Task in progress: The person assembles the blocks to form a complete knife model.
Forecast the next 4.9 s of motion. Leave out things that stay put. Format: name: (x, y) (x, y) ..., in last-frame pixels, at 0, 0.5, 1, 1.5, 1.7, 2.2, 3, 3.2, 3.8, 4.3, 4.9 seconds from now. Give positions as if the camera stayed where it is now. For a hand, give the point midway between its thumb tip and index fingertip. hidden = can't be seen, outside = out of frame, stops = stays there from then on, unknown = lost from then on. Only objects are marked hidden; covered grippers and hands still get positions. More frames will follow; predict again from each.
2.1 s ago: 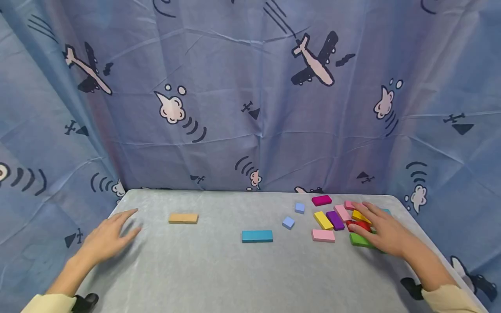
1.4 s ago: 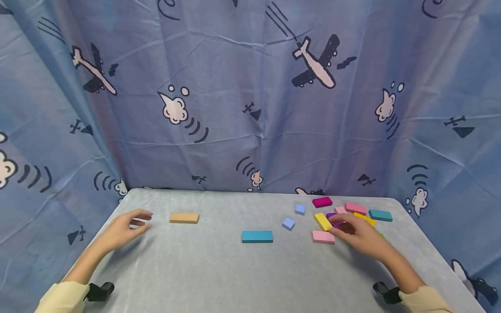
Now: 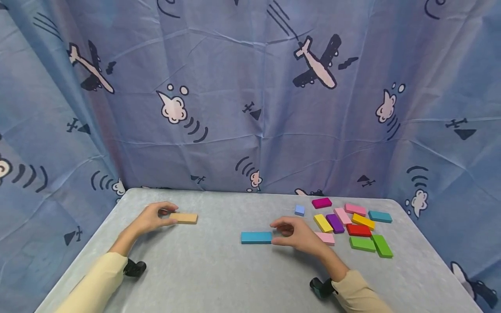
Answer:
long blue block: (257, 237) (257, 237) (256, 238) (255, 239) (254, 238) (250, 230) (233, 219) (230, 218) (217, 219) (212, 219) (210, 220)
right hand: (280, 233) (270, 234) (267, 237) (266, 239) (265, 238) (260, 230) (244, 219) (241, 219) (228, 220) (224, 220) (221, 220)

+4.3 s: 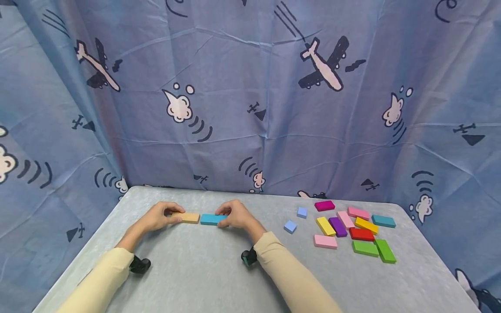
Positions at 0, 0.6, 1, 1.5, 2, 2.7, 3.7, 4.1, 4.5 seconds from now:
right hand: (226, 220) (223, 220) (227, 218) (252, 216) (279, 217) (310, 224) (322, 234) (322, 238) (322, 234)

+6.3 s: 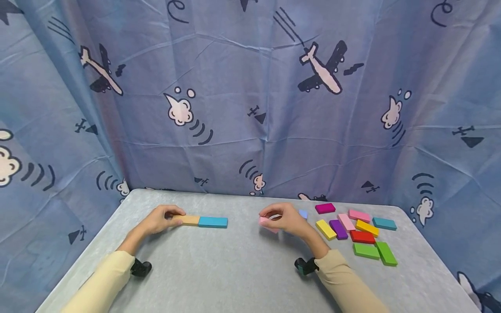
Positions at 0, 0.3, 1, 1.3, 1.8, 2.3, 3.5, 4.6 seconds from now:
light pink block: (269, 224) (261, 223) (245, 223) (240, 223) stops
right hand: (270, 219) (261, 219) (245, 218) (240, 218) (237, 222) (239, 223) (246, 223) (262, 216)

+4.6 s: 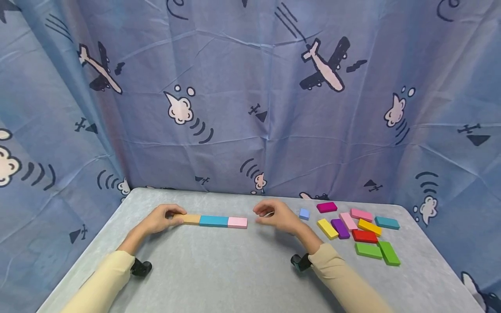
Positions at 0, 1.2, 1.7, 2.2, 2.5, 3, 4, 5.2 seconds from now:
light yellow block: (327, 229) (327, 229) (327, 229) (327, 229) (327, 229) (327, 229) (329, 228) (311, 220)
right hand: (263, 216) (325, 224) (340, 226) (337, 227) (335, 226) (333, 227) (335, 227) (312, 219)

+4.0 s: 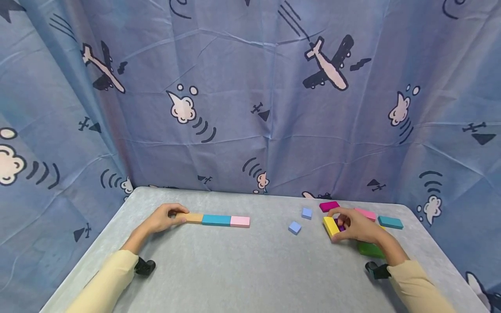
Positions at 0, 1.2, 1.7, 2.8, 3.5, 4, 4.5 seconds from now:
light yellow block: (332, 228) (313, 220) (304, 221) (270, 222) (261, 223) stops
right hand: (338, 227) (315, 218) (309, 223) (276, 223) (266, 225) stops

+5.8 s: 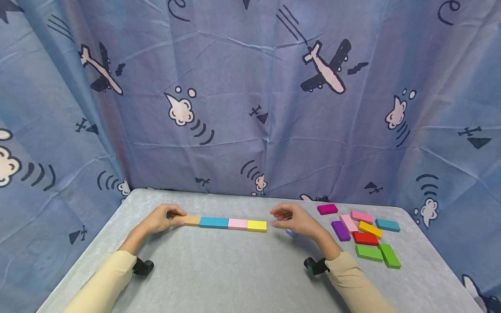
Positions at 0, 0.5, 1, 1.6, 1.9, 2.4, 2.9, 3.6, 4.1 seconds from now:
green block: (369, 252) (369, 252) (369, 252) (369, 252) (369, 252) (369, 252) (369, 252) (356, 239) (337, 235)
right hand: (280, 219) (305, 222) (334, 229) (365, 236) (372, 243) (370, 250) (370, 253) (358, 238) (339, 235)

